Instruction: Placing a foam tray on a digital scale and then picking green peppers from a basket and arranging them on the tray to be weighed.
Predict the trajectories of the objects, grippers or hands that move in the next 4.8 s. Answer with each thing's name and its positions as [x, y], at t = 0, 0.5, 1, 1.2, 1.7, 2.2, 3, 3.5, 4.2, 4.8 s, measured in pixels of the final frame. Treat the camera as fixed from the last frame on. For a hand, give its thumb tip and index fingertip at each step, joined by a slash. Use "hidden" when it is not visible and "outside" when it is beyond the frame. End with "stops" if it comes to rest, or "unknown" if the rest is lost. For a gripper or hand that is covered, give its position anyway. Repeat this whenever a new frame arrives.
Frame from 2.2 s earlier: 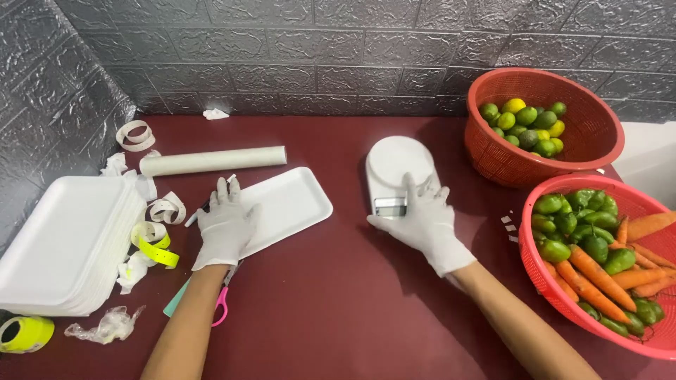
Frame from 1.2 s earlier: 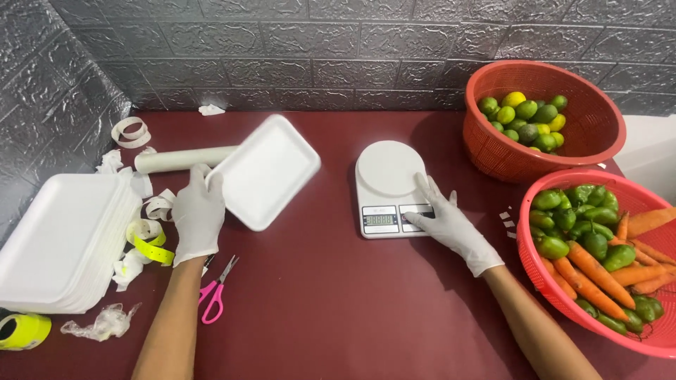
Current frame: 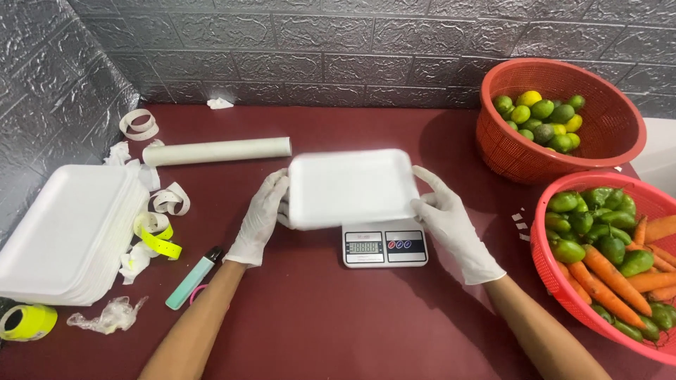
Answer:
white foam tray: [352, 189] [373, 177] [377, 174] [377, 173] [379, 174] [378, 174] [381, 174] [382, 183] stops
left hand: [286, 178]/[290, 172] [320, 207]/[304, 172] [325, 210]/[319, 180] [326, 211]/[320, 180] [325, 212]/[321, 185] [325, 212]/[321, 185] [326, 212]/[322, 185] [328, 216]/[328, 196] [310, 204]/[297, 226] [322, 219]/[302, 236]
right hand: [415, 207]/[416, 171] [429, 203]/[435, 175] [432, 200]/[440, 176] [432, 200]/[440, 177] [432, 196]/[440, 176] [433, 194]/[441, 177] [438, 194]/[445, 176] [439, 202]/[446, 179] [456, 190]/[452, 200] [529, 224]/[522, 207]

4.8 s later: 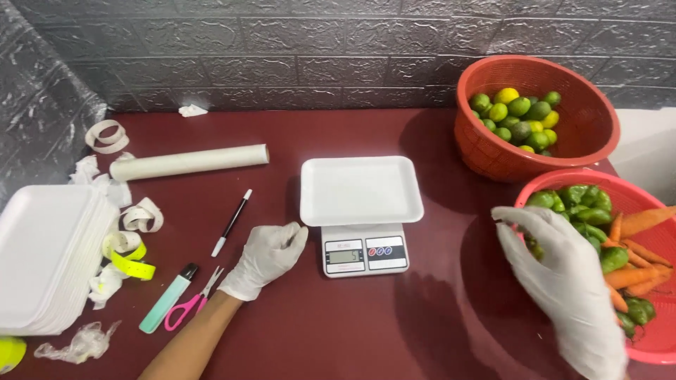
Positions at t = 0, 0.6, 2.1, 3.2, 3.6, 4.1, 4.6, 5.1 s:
plump green pepper: hidden hidden [517, 207] [332, 179] stops
left hand: [301, 229]/[280, 248] [324, 265]/[300, 268] [329, 264]/[298, 269] [326, 268]/[303, 269] [325, 269]/[304, 268] [327, 265]/[298, 270] stops
right hand: [504, 230]/[497, 214] [394, 286]/[394, 250] [539, 188]/[514, 198] [334, 194]/[331, 171] [368, 205]/[366, 174] [559, 235]/[532, 213] [531, 231]/[527, 220] [486, 194]/[491, 181]

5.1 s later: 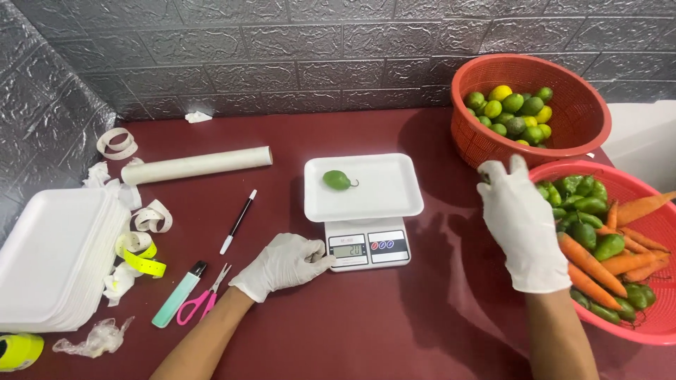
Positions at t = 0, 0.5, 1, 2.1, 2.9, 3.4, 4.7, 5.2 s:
small green pepper: [486, 176] [430, 170] [364, 169] [361, 174] stops
small green pepper: hidden hidden [475, 197] [461, 196] [378, 172] stops
round green pepper: hidden hidden hidden [536, 193] [536, 193] [536, 193] [543, 194] [411, 184]
right hand: [482, 186]/[486, 173] [416, 170]/[409, 152] [364, 184]/[353, 156] [468, 213]/[465, 198] [385, 184]/[378, 169] [398, 181]/[391, 154] [534, 201]/[561, 201] [404, 194]/[409, 176]

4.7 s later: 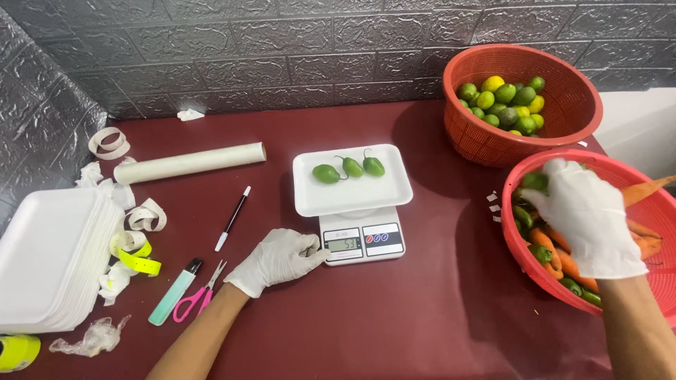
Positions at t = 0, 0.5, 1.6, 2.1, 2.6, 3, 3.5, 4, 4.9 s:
round green pepper: [534, 183] [402, 175] [370, 183] stops
small green pepper: hidden hidden hidden hidden [540, 198] [530, 199] [523, 196] stops
pointed dark green pepper: hidden hidden hidden hidden hidden hidden hidden [585, 209] [371, 162]
right hand: [526, 190]/[553, 189] [396, 186]/[401, 168] [452, 191]/[451, 174] [523, 227]/[536, 219] [552, 210]/[528, 190] [543, 210]/[522, 188] [578, 212]/[573, 201] [575, 212]/[581, 195] [365, 171]/[358, 154]

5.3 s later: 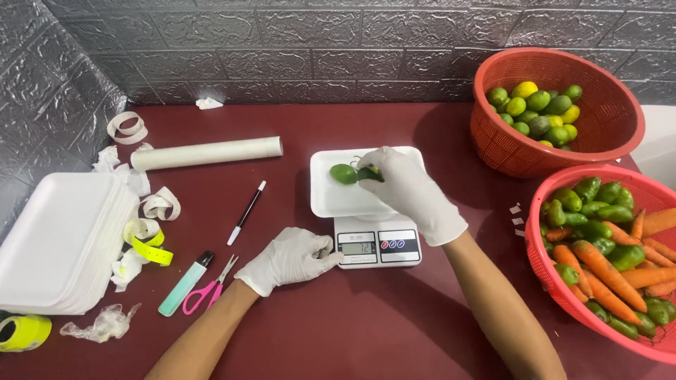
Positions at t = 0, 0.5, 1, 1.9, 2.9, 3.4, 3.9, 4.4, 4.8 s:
pointed dark green pepper: [369, 174] [367, 191] stops
slender dark green pepper: hidden hidden hidden [458, 184] [423, 200] [614, 205] hidden hidden hidden
right hand: [362, 189]/[359, 170] [379, 172]/[382, 170] [589, 215]/[580, 212] [449, 195]/[447, 176] [425, 207]/[431, 183] [603, 217]/[638, 185] [659, 212]/[604, 204] [545, 278]/[538, 252] [539, 276]/[567, 231]

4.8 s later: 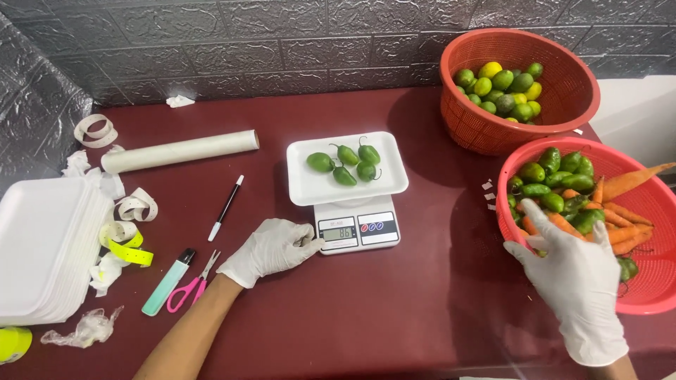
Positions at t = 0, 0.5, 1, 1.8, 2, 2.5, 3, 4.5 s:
curved green pepper: hidden hidden [552, 203] [410, 165] [411, 160] [417, 157] [384, 173] [386, 173]
right hand: [508, 243]/[531, 199] [548, 230]/[554, 171] [537, 209]/[550, 197] [415, 161]/[402, 168] [410, 159]/[397, 166] [419, 153]/[409, 159] [388, 168]/[401, 166] [552, 194]/[567, 225]

